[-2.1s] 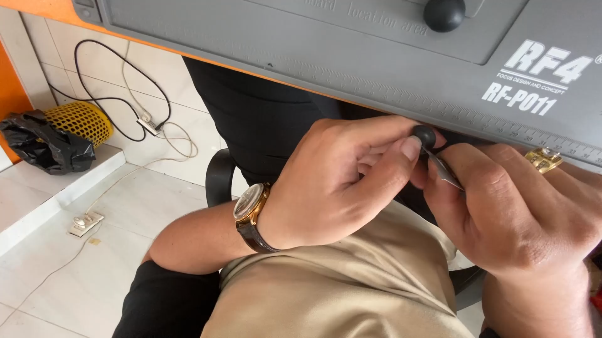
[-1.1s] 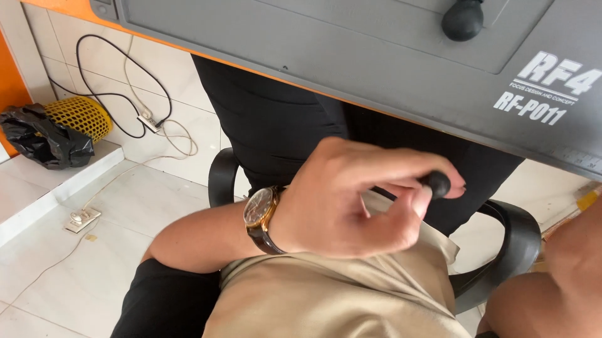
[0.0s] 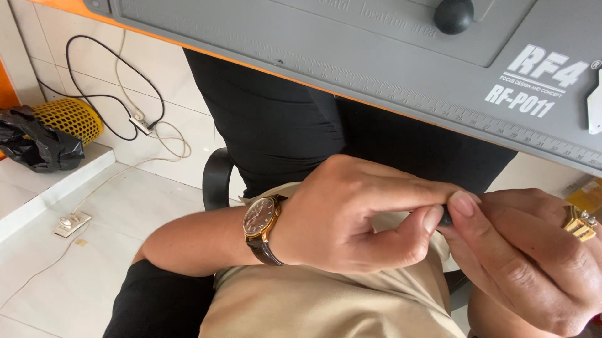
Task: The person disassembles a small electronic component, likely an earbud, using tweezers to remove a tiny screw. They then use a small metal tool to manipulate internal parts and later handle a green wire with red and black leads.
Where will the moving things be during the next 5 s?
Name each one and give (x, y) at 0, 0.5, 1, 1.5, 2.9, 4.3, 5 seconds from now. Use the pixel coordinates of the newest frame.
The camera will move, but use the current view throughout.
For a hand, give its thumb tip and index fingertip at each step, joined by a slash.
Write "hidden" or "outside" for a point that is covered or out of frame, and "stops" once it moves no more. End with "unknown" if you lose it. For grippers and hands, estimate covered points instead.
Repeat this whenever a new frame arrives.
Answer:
black earbud body with yellow battery: (443, 216) (443, 203) (445, 195) (445, 193) (459, 191) (430, 174) (448, 200)
round black earbud cap: (448, 216) (450, 202) (453, 197) (454, 194) (474, 193) outside outside
left hand: (426, 211)/(466, 209) (434, 202)/(471, 185) (444, 202)/(479, 172) (437, 193)/(481, 168) (440, 194)/(478, 175) (411, 173)/(435, 159) (429, 194)/(455, 186)
right hand: (453, 198)/(458, 203) (476, 189)/(467, 202) (449, 205)/(479, 204) (465, 190)/(479, 199) (451, 195)/(503, 185) (495, 182)/(534, 130) (451, 198)/(482, 194)

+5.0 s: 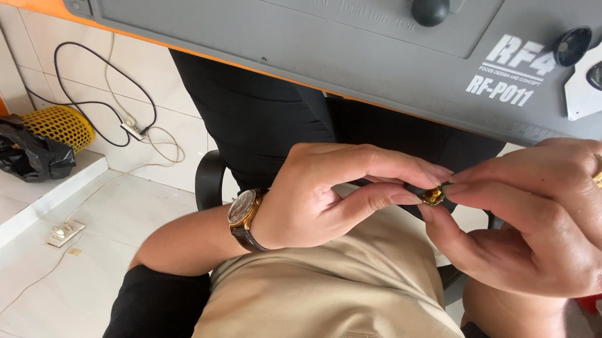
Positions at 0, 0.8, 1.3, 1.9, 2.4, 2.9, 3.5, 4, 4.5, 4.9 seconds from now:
black earbud body with yellow battery: (428, 195) (443, 202) (442, 196) (466, 91) (455, 81) (454, 82) (465, 83) (466, 81) (450, 69) (474, 50)
left hand: (407, 190)/(431, 182) (420, 209)/(437, 187) (418, 204)/(433, 179) (453, 76)/(478, 76) (443, 63)/(464, 70) (434, 68)/(445, 61) (472, 97)/(472, 65) (480, 83)/(473, 61) (484, 65)/outside (449, 88)/(458, 21)
right hand: (432, 194)/(460, 189) (462, 216)/(480, 190) (466, 209)/(480, 185) (567, 88)/outside (522, 70)/(556, 33) (474, 81)/(480, 62) outside unknown

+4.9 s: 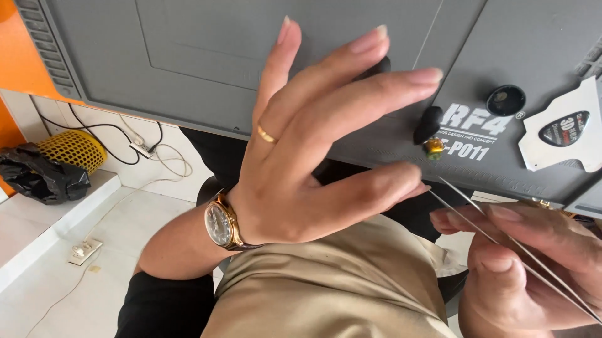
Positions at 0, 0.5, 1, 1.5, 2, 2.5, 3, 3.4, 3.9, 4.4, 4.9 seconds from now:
black earbud body with yellow battery: (430, 132) (430, 132) (409, 140) (407, 137) (405, 139) (406, 158) (404, 160) (410, 164) (407, 165) (410, 158) (410, 158)
metal tweezers: (522, 256) (507, 253) (501, 258) (497, 250) (506, 247) (507, 248) (504, 247) (508, 237) (510, 235) (468, 256) (459, 254)
left hand: (412, 162)/(412, 108) (437, 113)/(468, 115) (420, 167)/(435, 149) (407, 141)/(427, 139) (402, 132)/(418, 151) (406, 133)/(400, 156) (403, 136)/(401, 159) (411, 139)/(417, 163) (410, 141)/(416, 165) (405, 136)/(413, 158) (403, 139)/(410, 157)
right hand: (517, 229)/(495, 205) (483, 216)/(489, 199) (466, 206)/(470, 202) (468, 211)/(469, 201) (475, 204)/(470, 197) (470, 205)/(464, 202) (465, 209)/(465, 197) (466, 205)/(472, 203) (474, 202)/(475, 199) (444, 222)/(458, 222) (434, 216)/(448, 215)

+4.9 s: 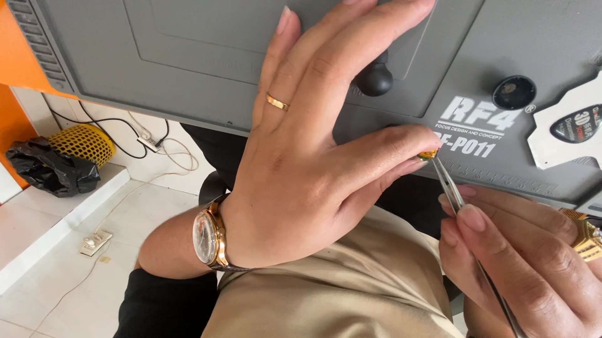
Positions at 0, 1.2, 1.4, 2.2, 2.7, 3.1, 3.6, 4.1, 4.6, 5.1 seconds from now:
metal tweezers: (477, 258) (469, 252) (470, 252) (471, 252) (493, 260) (497, 262) (496, 261) (490, 268) (486, 265) (480, 262)
left hand: (419, 135)/(425, 153) (417, 127)/(420, 156) (407, 134)/(423, 150) (404, 126)/(415, 157) (406, 128)/(419, 155) (412, 127)/(418, 152) (416, 132)/(420, 156) (417, 126)/(421, 155) (418, 130)/(424, 154) (415, 131)/(425, 150)
right hand: (449, 217)/(465, 216) (440, 219)/(450, 214) (445, 219)/(454, 215) (436, 223)/(451, 218) (457, 229)/(465, 216) (463, 231)/(478, 219) (468, 228)/(477, 210) (455, 232)/(457, 219) (455, 228)/(468, 220) (449, 226)/(461, 222)

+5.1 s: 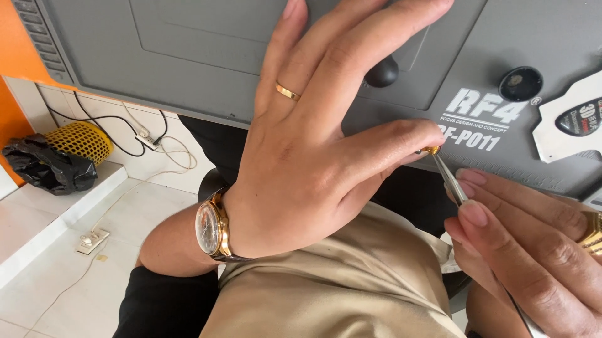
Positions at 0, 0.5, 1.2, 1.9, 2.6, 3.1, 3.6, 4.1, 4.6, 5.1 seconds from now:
black earbud body with yellow battery: (429, 150) (429, 150) (432, 150) (430, 152) (430, 154) (430, 151) (432, 148) (441, 156) (448, 153) (451, 155)
metal tweezers: (487, 255) (481, 251) (481, 251) (478, 255) (474, 254) (470, 250) (484, 256) (485, 258) (475, 253) (479, 254)
left hand: (427, 118)/(435, 139) (427, 119)/(434, 138) (434, 123)/(435, 142) (428, 117)/(430, 134) (407, 129)/(423, 148) (403, 137)/(425, 149) (416, 149)/(436, 143) (432, 146)/(450, 156) (447, 136)/(460, 147) (449, 136)/(463, 152)
right hand: (455, 220)/(468, 214) (446, 218)/(458, 215) (449, 221)/(463, 215) (447, 225)/(462, 220) (443, 222)/(457, 216) (441, 216)/(451, 204) (450, 221)/(466, 212) (454, 230)/(474, 221) (446, 221)/(464, 214) (453, 230)/(468, 215)

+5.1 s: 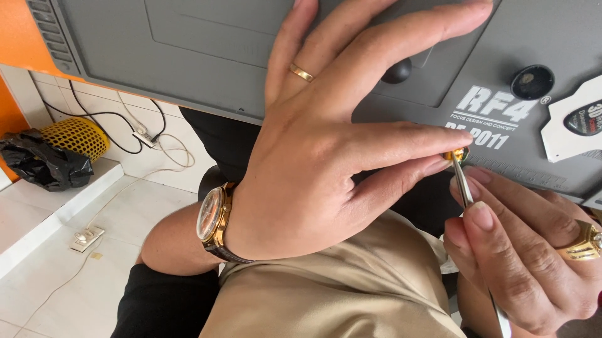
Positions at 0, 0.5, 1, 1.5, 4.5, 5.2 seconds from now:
black earbud body with yellow battery: (455, 154) (455, 148) (453, 144) (447, 144) hidden (526, 255)
metal tweezers: (480, 252) (477, 248) (490, 249) (501, 253) hidden hidden
left hand: (455, 136)/(467, 151) (443, 132)/(462, 150) (445, 136)/(454, 150) (446, 138)/(449, 150) (460, 251)/(511, 258) (490, 279)/(538, 291)
right hand: (454, 228)/(470, 213) (451, 219)/(465, 209) (468, 211)/(482, 204) (477, 214)/(489, 203) outside (538, 278)/(530, 256)

